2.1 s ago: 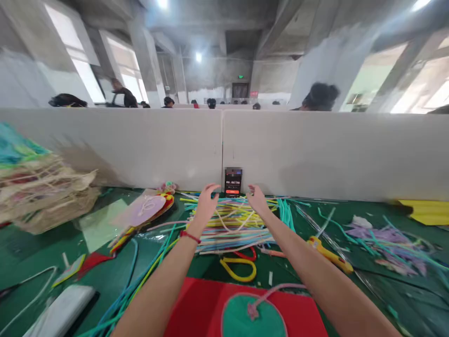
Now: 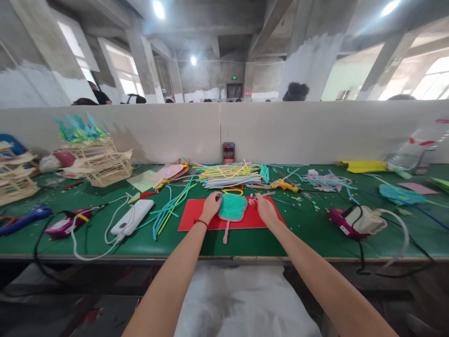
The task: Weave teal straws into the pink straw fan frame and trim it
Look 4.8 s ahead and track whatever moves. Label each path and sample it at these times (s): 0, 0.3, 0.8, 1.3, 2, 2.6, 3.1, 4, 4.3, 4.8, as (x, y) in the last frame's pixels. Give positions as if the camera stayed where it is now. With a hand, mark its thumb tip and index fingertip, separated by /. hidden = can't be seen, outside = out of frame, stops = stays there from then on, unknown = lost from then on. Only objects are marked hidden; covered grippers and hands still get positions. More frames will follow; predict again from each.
teal fan with pink frame and handle: (232, 208) (233, 213) (233, 216) (233, 217) (232, 223) stops
pink pipe cleaner with coiled end: (261, 196) (262, 197) (258, 197) (251, 196) (244, 200) (244, 200) (246, 200) (248, 204) stops
left hand: (220, 199)/(223, 195) (220, 203)/(222, 197) (220, 208)/(221, 203) (216, 209)/(218, 207) (224, 200)/(228, 206) (222, 203)/(225, 206) (226, 202)/(228, 207) (227, 203)/(229, 206) stops
right hand: (259, 201)/(254, 199) (258, 202)/(253, 200) (253, 201)/(249, 200) (246, 199)/(241, 198) (236, 202)/(231, 201) (232, 204)/(228, 206) (235, 202)/(231, 203) (230, 205)/(228, 205) stops

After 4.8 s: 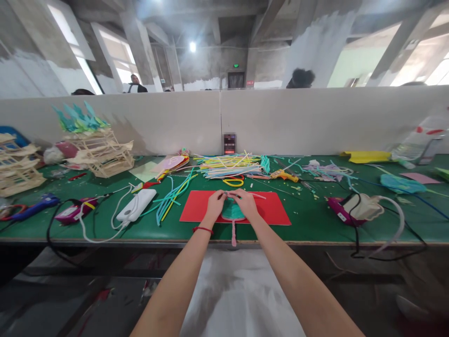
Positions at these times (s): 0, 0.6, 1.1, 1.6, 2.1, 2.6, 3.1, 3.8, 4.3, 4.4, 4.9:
pink pipe cleaner with coiled end: (246, 194) (243, 193) (241, 192) (243, 193) (248, 191) (233, 183) (237, 184) (237, 183) (239, 182) (243, 180) (249, 184)
left hand: (226, 194)/(228, 198) (225, 190)/(225, 197) (217, 187)/(224, 192) (222, 191)/(225, 193) (227, 193)/(228, 198) (223, 190)/(225, 194) (225, 190)/(227, 198) (230, 194)/(230, 199) stops
right hand: (230, 194)/(227, 195) (232, 193)/(229, 191) (234, 190)/(231, 192) (229, 194)/(228, 191) (232, 191)/(229, 194) (229, 189)/(227, 191) (234, 186)/(232, 190) (232, 188)/(235, 194) (235, 189)/(236, 195) stops

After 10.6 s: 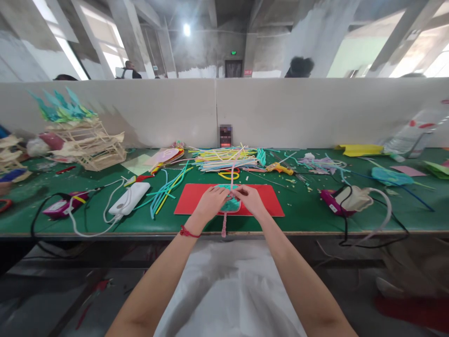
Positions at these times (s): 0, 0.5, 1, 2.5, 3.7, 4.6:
pink pipe cleaner with coiled end: (232, 179) (225, 182) (228, 181) (232, 178) (250, 184) (252, 185)

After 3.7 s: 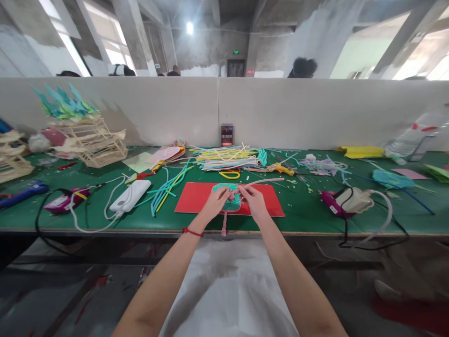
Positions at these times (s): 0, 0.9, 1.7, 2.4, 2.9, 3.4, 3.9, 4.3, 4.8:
pink pipe cleaner with coiled end: (251, 183) (252, 185) (247, 202) (252, 204) (252, 202) (252, 204) (241, 184) (239, 179) (223, 188)
left hand: (232, 190)/(233, 198) (228, 192)/(228, 199) (231, 193)/(230, 202) (231, 194)/(228, 203) (232, 196)/(229, 205) (232, 196)/(232, 204) (226, 183)/(229, 186) (226, 186)/(228, 182) (227, 189)/(228, 189)
right hand: (239, 188)/(238, 191) (236, 195)/(235, 191) (235, 196)/(232, 198) (235, 198)/(231, 198) (236, 198)/(232, 200) (238, 198)/(234, 199) (247, 177)/(245, 181) (249, 179)/(248, 181) (235, 185)/(235, 187)

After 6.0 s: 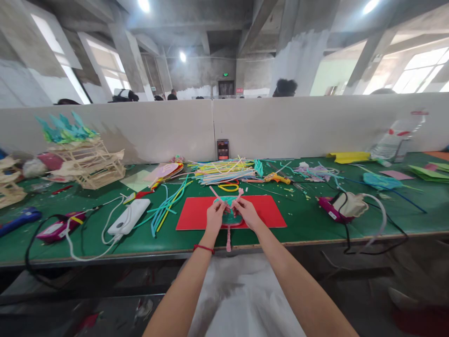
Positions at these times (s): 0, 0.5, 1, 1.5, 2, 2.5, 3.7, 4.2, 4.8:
pink pipe cleaner with coiled end: (226, 204) (228, 203) (227, 204) (231, 202) (232, 205) (235, 201) (234, 203) (234, 199) (236, 199)
left hand: (227, 202)/(228, 209) (229, 205)/(229, 209) (224, 204)/(226, 207) (223, 200)/(230, 204) (230, 197)/(228, 196) (233, 198)/(233, 201) (229, 205)/(232, 207) stops
right hand: (232, 202)/(233, 207) (232, 201)/(233, 206) (228, 205)/(229, 208) (233, 202)/(233, 205) (238, 203)/(232, 202) (240, 200)/(235, 198) (233, 202)/(231, 207) (231, 201)/(233, 206) (234, 199)/(235, 207)

